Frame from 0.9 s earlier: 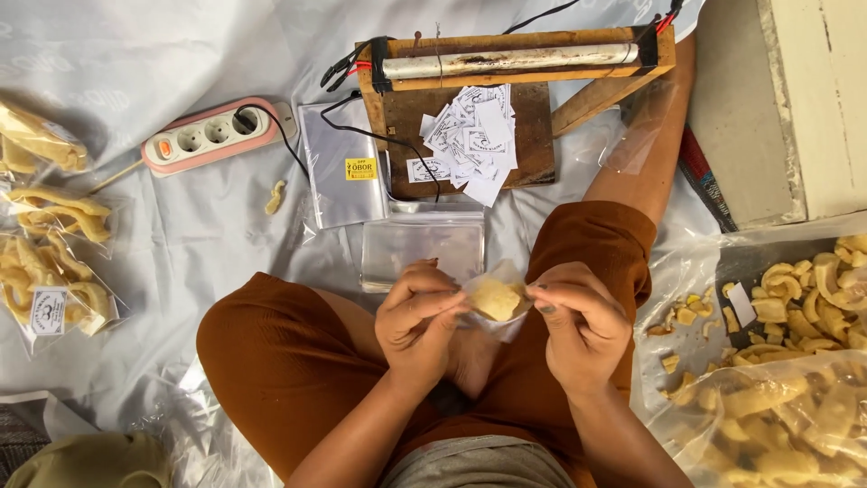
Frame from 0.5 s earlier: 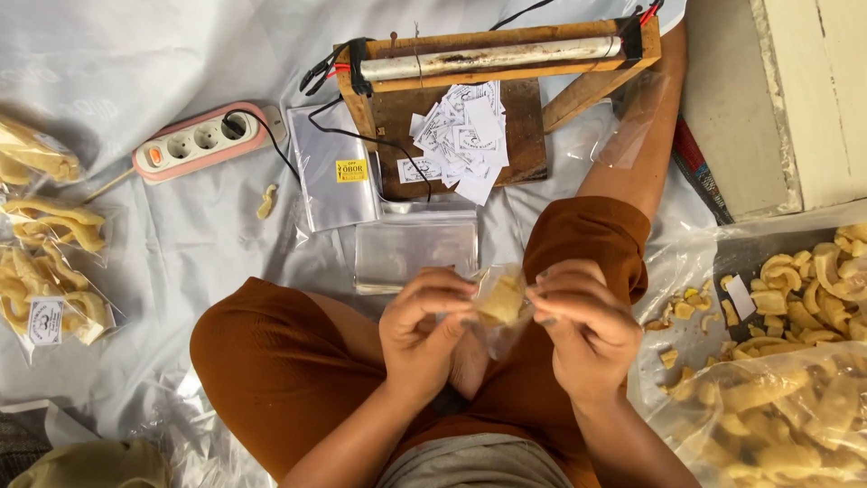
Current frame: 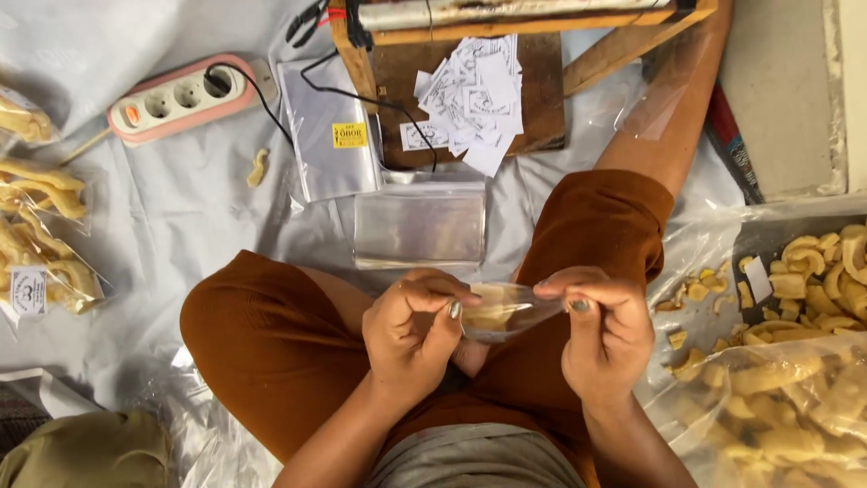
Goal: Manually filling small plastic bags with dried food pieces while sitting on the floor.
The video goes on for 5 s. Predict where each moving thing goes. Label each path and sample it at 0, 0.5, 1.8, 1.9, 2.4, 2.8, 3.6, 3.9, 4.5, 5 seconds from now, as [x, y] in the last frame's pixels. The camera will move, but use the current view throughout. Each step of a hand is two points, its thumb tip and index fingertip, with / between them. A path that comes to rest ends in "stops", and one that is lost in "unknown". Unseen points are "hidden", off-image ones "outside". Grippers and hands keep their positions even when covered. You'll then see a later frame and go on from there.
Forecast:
small labeled bag of dried food: [499, 310] [490, 268] [514, 104] [513, 104] [514, 101] [502, 201] [224, 257] outside stops
small empty clear plastic bag: hidden hidden hidden hidden hidden hidden hidden hidden [415, 234] [450, 250]
left hand: [451, 304]/[442, 310] [463, 274]/[468, 267] [457, 43]/[451, 45] [455, 41]/[449, 44] [458, 54]/[455, 58] [468, 195]/[455, 198] [91, 260]/[135, 195] [287, 199]/[303, 182] [450, 233]/[445, 237] [463, 243]/[468, 246]
right hand: [584, 296]/[576, 297] [532, 269]/[529, 252] [579, 29]/[579, 39] [577, 30]/[578, 39] [594, 47]/[592, 54] [554, 171]/[539, 180] [475, 298]/[492, 233] [553, 247]/[574, 194] [538, 229]/[539, 196] [495, 264]/[511, 211]

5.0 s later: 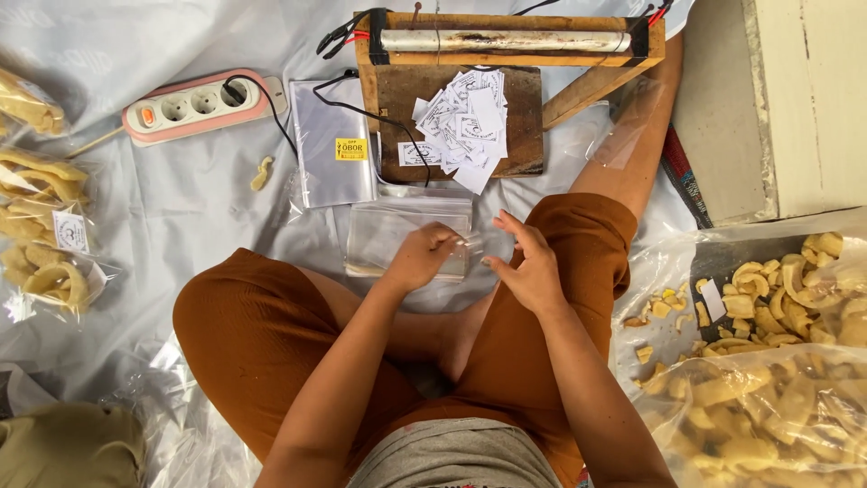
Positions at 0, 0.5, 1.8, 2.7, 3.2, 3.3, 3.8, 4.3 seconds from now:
small empty clear plastic bag: [444, 248] [444, 255] [414, 235] [402, 237] [396, 241] [397, 241] [402, 243] [408, 244]
large clear sack of dried food: [756, 366] [756, 366] outside [860, 445] stops
handful of yellow dried food pieces: hidden hidden hidden [767, 351] [707, 317] [712, 315] [630, 299] [739, 297]
left hand: [457, 241]/[461, 245] [448, 248]/[449, 247] [421, 227]/[418, 229] [411, 235]/[407, 235] [405, 239]/[402, 241] [404, 238]/[401, 241] [411, 241]/[406, 242] [415, 242]/[411, 245]
right hand: [486, 261]/[502, 212] [455, 266]/[450, 246] outside [687, 364]/[762, 343] [696, 325]/[718, 310] [713, 326]/[720, 308] [625, 310]/[640, 290] [720, 303]/[729, 311]

